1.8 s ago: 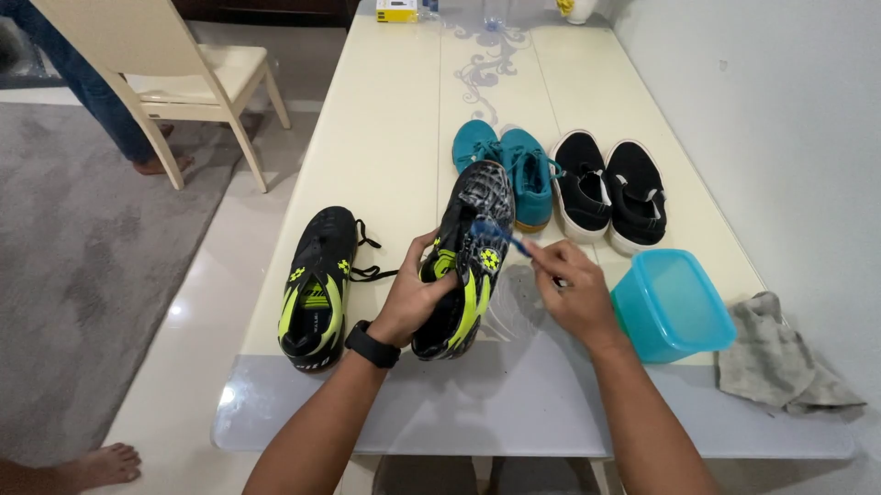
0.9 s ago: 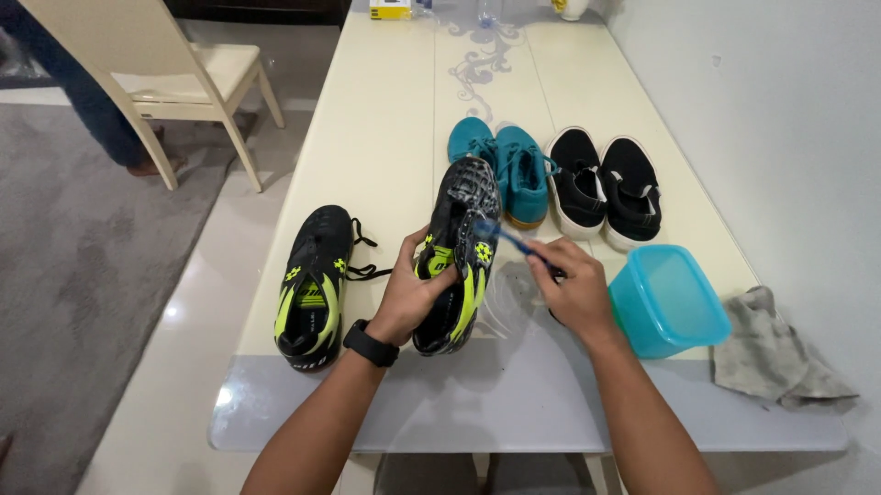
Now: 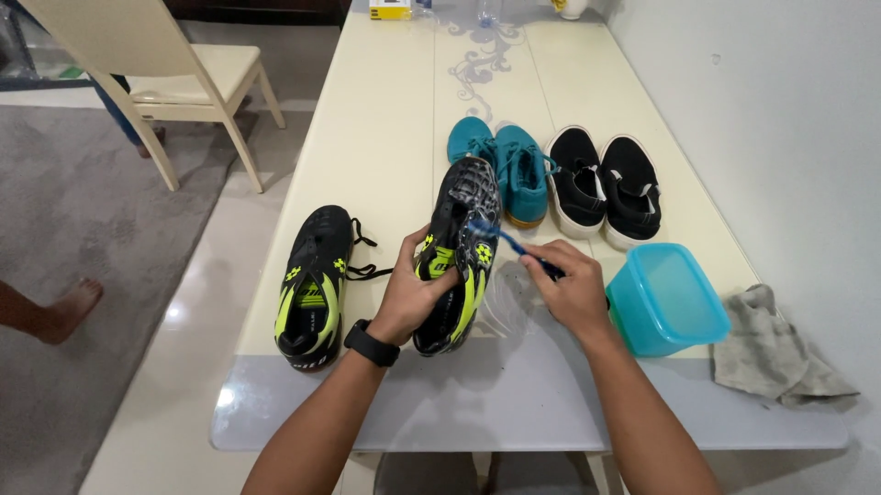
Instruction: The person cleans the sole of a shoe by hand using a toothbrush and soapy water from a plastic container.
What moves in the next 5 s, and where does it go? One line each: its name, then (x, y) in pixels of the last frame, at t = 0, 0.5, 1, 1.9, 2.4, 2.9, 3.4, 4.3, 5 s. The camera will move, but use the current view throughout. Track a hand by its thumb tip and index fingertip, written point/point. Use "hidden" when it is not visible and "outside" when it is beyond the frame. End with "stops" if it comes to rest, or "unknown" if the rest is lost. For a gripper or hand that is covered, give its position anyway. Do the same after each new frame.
blue toothbrush: (515, 245) (530, 231) (509, 248) (523, 233) (515, 240) (513, 241) (518, 237) (519, 238) (502, 273)
left hand: (460, 273)/(429, 228) (466, 273)/(436, 230) (457, 261)/(428, 227) (457, 261)/(429, 227) (457, 261)/(427, 227) (456, 263)/(431, 227) (454, 261)/(429, 226) (448, 257)/(427, 225) (444, 255)/(430, 230)
right hand: (523, 255)/(520, 245) (540, 248)/(538, 232) (521, 262)/(512, 241) (537, 251)/(528, 232) (527, 255)/(520, 236) (525, 256)/(518, 237) (529, 256)/(522, 235) (533, 254)/(526, 238) (512, 279)/(499, 261)

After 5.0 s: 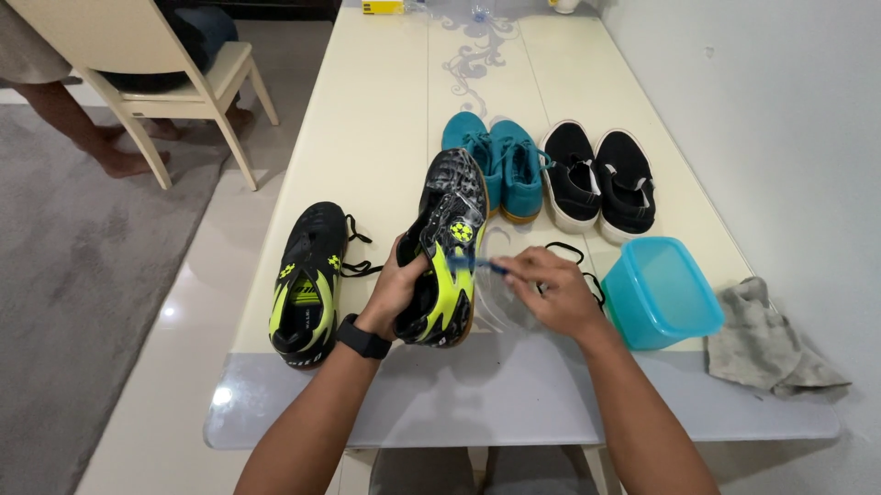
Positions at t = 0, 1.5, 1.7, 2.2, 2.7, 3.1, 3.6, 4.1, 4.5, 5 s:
black and neon yellow soccer shoe: (443, 247) (439, 247) (433, 245) (433, 245) (426, 244) (417, 238) (411, 234) (414, 235) stops
blue toothbrush: (497, 268) (487, 266) (476, 283) (468, 303) (451, 316) (454, 305) (485, 270) (481, 273) (475, 286) (480, 284)
left hand: (439, 250)/(425, 226) (433, 242)/(420, 227) (424, 236)/(417, 224) (424, 237)/(438, 235) (427, 222)/(406, 222) (412, 225)/(380, 235) (405, 218)/(380, 233) (403, 218)/(382, 233) (401, 216)/(398, 224) (398, 220)/(426, 215)
right hand: (507, 274)/(494, 256) (505, 271)/(492, 258) (491, 286)/(477, 274) (482, 303)/(469, 297) (476, 310)/(455, 303) (481, 305)/(463, 292) (507, 277)/(498, 265) (502, 277)/(489, 265) (498, 283)/(482, 276) (502, 279)/(484, 274)

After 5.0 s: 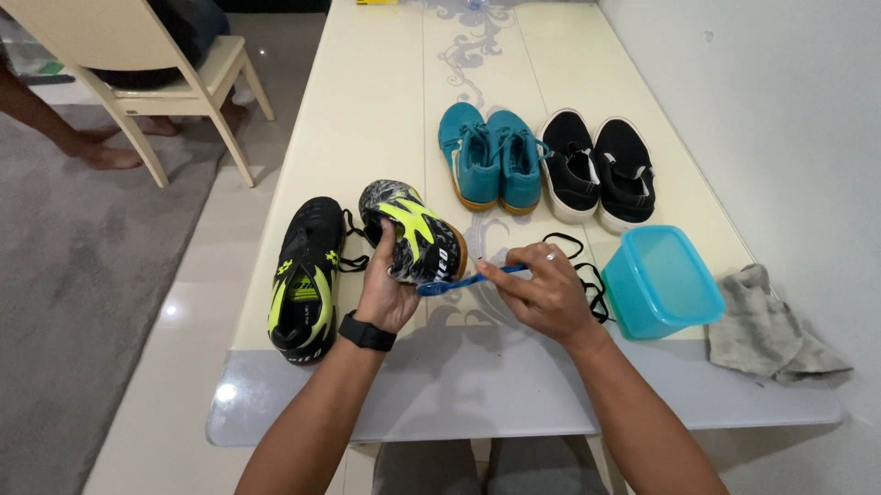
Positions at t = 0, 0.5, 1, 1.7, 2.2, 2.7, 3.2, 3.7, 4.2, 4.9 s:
blue toothbrush: (475, 278) (481, 277) (479, 275) (468, 286) (477, 273) (488, 248) (498, 246) (488, 257) (488, 249) (491, 246)
left hand: (391, 215)/(420, 209) (386, 214)/(416, 206) (388, 215)/(417, 208) (393, 216)/(418, 209) (407, 231)/(430, 224) (404, 226)/(428, 218) (423, 233)/(442, 228) (422, 232)/(441, 229) stops
right hand: (498, 272)/(479, 268) (503, 270)/(485, 266) (501, 276)/(487, 267) (491, 284)/(474, 276) (493, 276)/(477, 264) (510, 260)/(493, 244) (513, 258)/(499, 241) (504, 265)/(490, 248) (507, 261)/(492, 244) (508, 258)/(494, 238)

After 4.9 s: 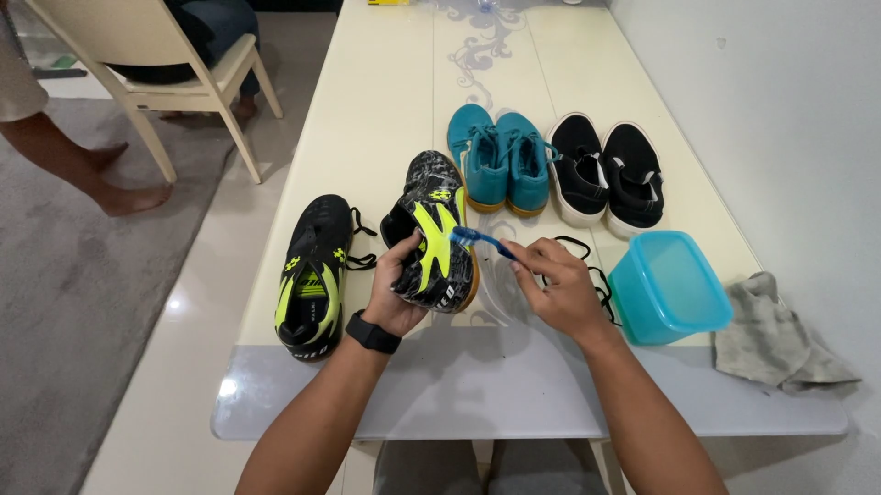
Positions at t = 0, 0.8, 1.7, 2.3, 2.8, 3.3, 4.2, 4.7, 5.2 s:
blue toothbrush: (500, 247) (500, 248) (502, 246) (489, 270) (486, 268) (487, 258) (484, 277) (486, 256) (491, 253)
right hand: (516, 260)/(503, 240) (515, 260)/(500, 239) (514, 258)/(504, 243) (502, 275)/(491, 262) (498, 273)/(488, 259) (502, 267)/(492, 252) (498, 279)/(488, 268) (499, 262)/(488, 247) (504, 260)/(494, 243)

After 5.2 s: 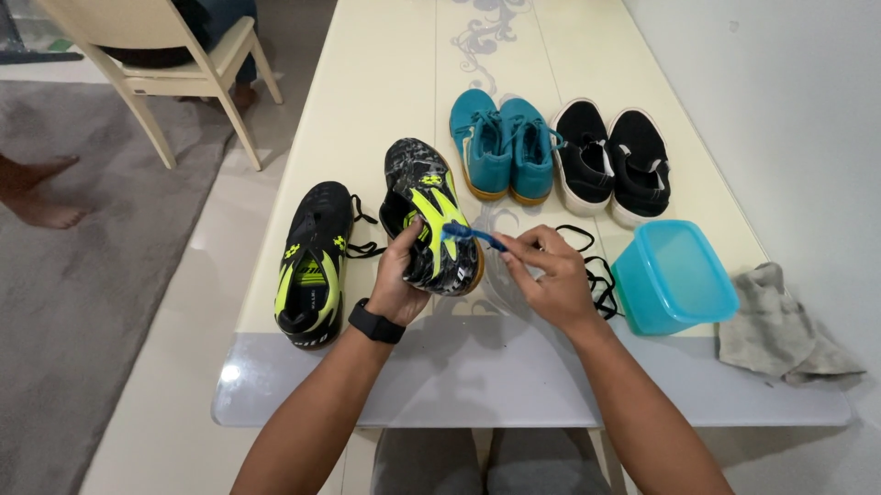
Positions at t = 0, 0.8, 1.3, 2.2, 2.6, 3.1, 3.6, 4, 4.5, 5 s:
blue toothbrush: (494, 243) (489, 251) (494, 258) (486, 260) (510, 235) (502, 251) (490, 260) (482, 262) (494, 260) (510, 257)
left hand: (426, 208)/(440, 210) (426, 199)/(401, 199) (419, 202)/(383, 210) (418, 207)/(380, 221) (423, 209)/(406, 204) (419, 205)/(441, 204) (413, 207)/(443, 202) (412, 201)/(388, 220) (413, 203)/(447, 200) (410, 204)/(447, 201)
right hand: (508, 251)/(497, 234) (506, 256)/(495, 241) (511, 261)/(503, 248) (511, 258)/(493, 248) (524, 240)/(515, 226) (519, 253)/(514, 243) (509, 259)/(499, 250) (509, 256)/(489, 248) (517, 260)/(504, 252) (532, 254)/(516, 247)

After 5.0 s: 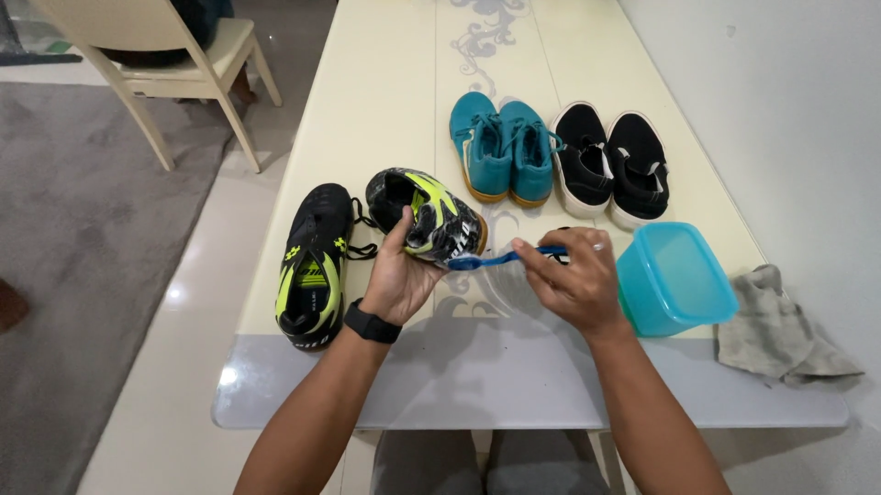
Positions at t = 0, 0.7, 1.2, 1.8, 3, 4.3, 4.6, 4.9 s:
black and neon yellow soccer shoe: (425, 219) (431, 219) (438, 213) (438, 216) (457, 224) (466, 230) (470, 232) (474, 232)
blue toothbrush: (508, 257) (503, 256) (502, 253) (503, 252) (518, 229) (515, 244) (524, 229) (532, 218)
left hand: (409, 204)/(445, 202) (417, 206)/(451, 207) (429, 212)/(457, 215) (426, 220)/(444, 221) (458, 230)/(459, 219) (465, 250)/(435, 204) stops
right hand: (530, 253)/(514, 247) (517, 256)/(508, 245) (513, 256)/(505, 242) (515, 255)/(504, 247) (530, 238)/(525, 222) (528, 252)/(521, 235) (544, 239)/(534, 224) (554, 232)/(541, 215)

